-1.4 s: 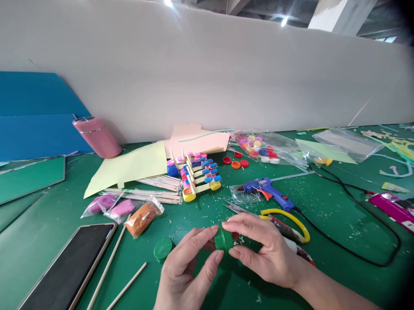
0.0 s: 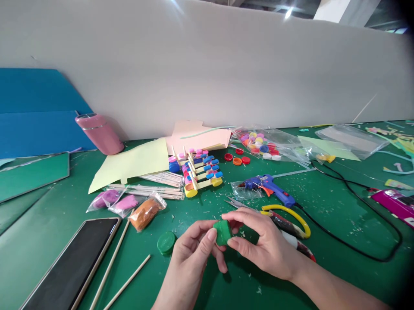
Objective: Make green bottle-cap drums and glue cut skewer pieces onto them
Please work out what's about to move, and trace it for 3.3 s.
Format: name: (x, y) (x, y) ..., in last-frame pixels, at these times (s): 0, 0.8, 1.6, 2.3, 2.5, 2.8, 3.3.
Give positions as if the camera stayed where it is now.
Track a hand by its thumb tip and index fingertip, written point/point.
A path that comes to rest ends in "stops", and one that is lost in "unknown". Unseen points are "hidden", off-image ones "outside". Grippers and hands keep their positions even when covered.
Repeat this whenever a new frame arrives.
green bottle-cap drum: (222, 232) (224, 230) (223, 231) (223, 227) (222, 228) (222, 229) (201, 224)
left hand: (217, 229)/(224, 228) (224, 237)/(219, 228) (223, 236)/(218, 234) (223, 240)/(218, 219) (222, 240)/(217, 221) (224, 239)/(219, 223) (202, 228)/(198, 221)
right hand: (230, 244)/(222, 220) (231, 238)/(222, 217) (228, 237)/(220, 222) (229, 238)/(220, 216) (228, 238)/(219, 217) (228, 238)/(219, 218) (259, 199)/(253, 190)

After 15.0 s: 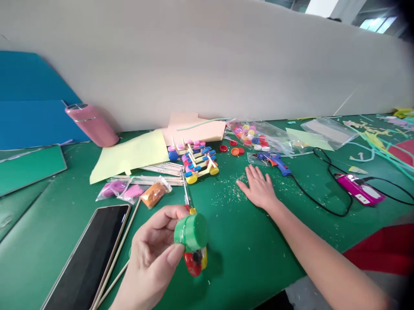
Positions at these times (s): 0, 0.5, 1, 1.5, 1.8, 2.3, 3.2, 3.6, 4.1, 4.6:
green bottle-cap drum: (191, 232) (167, 215) (170, 214) (179, 225) (184, 221) (182, 206) (170, 205) (192, 201) (200, 205) (203, 212)
red and yellow scissors bunched with small tools: (195, 255) (195, 255) (195, 255) (195, 255) (195, 255) (195, 255) (240, 208) (230, 193) (229, 189) (229, 189)
left hand: (192, 247)/(191, 219) (161, 220)/(166, 202) (162, 220)/(167, 199) (172, 230)/(177, 210) (177, 224)/(180, 207) (172, 210)/(180, 193) (165, 206)/(167, 202) (193, 202)/(189, 201) (201, 208)/(195, 204) (203, 219)/(202, 209)
right hand: (237, 183)/(245, 170) (203, 297)/(193, 266) (305, 238)/(315, 219) (224, 204)/(228, 183) (292, 217)/(300, 202) (323, 236)/(326, 220) (257, 221)/(238, 199) (247, 197)/(228, 185) (236, 179)/(235, 163) (209, 225)/(199, 200)

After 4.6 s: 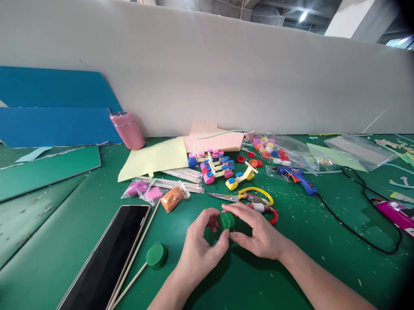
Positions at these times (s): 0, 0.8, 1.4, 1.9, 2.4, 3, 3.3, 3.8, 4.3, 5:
green bottle-cap drum: (226, 221) (230, 222) (228, 225) (226, 230) (227, 231) (221, 221) (220, 218) (217, 216) stops
red and yellow scissors bunched with small tools: (249, 201) (249, 201) (249, 201) (249, 201) (249, 201) (249, 201) (249, 201) (269, 209) (303, 204) (303, 204)
left hand: (225, 230)/(225, 219) (230, 229)/(227, 221) (229, 231)/(226, 221) (228, 235)/(232, 220) (230, 236)/(233, 227) (223, 224)/(222, 212) (219, 223)/(219, 212) (216, 222)/(218, 208) (217, 219)/(216, 203) (218, 221)/(218, 204)
right hand: (231, 237)/(221, 208) (233, 235)/(227, 211) (240, 229)/(230, 215) (235, 222)/(229, 223) (236, 223)/(234, 228) (260, 208)/(271, 226) (267, 218)/(257, 204) (285, 216)/(267, 200) (267, 183)/(261, 168) (245, 179)/(241, 176)

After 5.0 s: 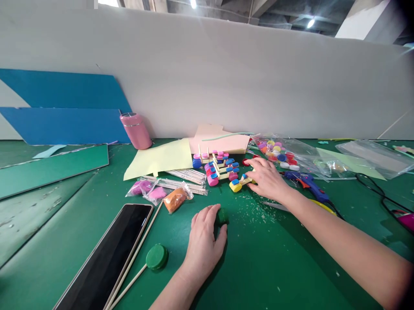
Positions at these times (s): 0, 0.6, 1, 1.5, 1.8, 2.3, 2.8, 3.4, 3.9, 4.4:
yellow-wheeled bottle-cap toy car: (244, 182) (244, 182) (244, 182) (244, 182) (244, 182) (244, 182) (243, 180) (251, 180) (244, 197) (250, 196)
right hand: (250, 182)/(246, 179) (246, 179)/(239, 175) (245, 179)/(237, 176) (247, 180)/(238, 175) (256, 174)/(249, 161) (259, 182)/(262, 187) (252, 172)/(260, 178) (257, 168)/(257, 171) (239, 180)/(236, 177) (252, 200)/(257, 170)

